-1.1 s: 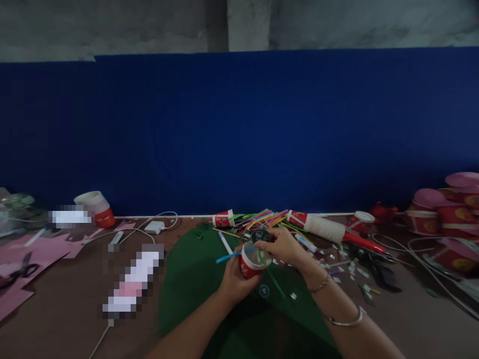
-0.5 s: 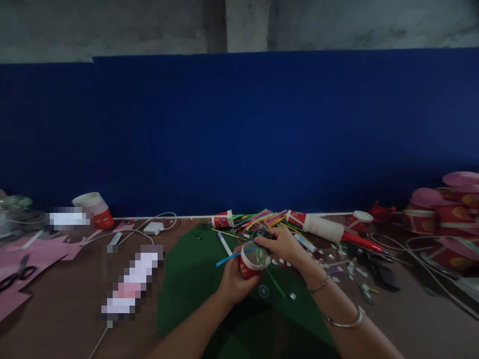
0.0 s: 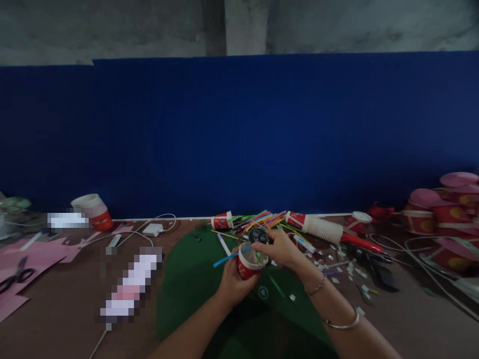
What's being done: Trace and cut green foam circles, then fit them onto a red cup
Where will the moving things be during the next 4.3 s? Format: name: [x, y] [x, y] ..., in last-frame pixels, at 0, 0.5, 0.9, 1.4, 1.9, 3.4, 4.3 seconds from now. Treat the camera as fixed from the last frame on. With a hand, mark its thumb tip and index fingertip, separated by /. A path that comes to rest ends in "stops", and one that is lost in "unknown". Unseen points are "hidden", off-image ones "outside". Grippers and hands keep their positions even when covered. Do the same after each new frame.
red paper cup with straws stuck through it: [250, 261] [230, 249] [218, 283] [217, 290] stops
left hand: [259, 273]/[249, 251] [233, 243]/[226, 245] [225, 271]/[209, 287] [235, 257]/[239, 252] [242, 252]/[251, 241] [240, 233]/[240, 235] [241, 235]/[240, 234]
right hand: [253, 245]/[258, 248] [265, 259]/[261, 263] [253, 274]/[249, 271] [253, 269]/[246, 267] [258, 240]/[253, 238] [284, 240]/[284, 234] unknown

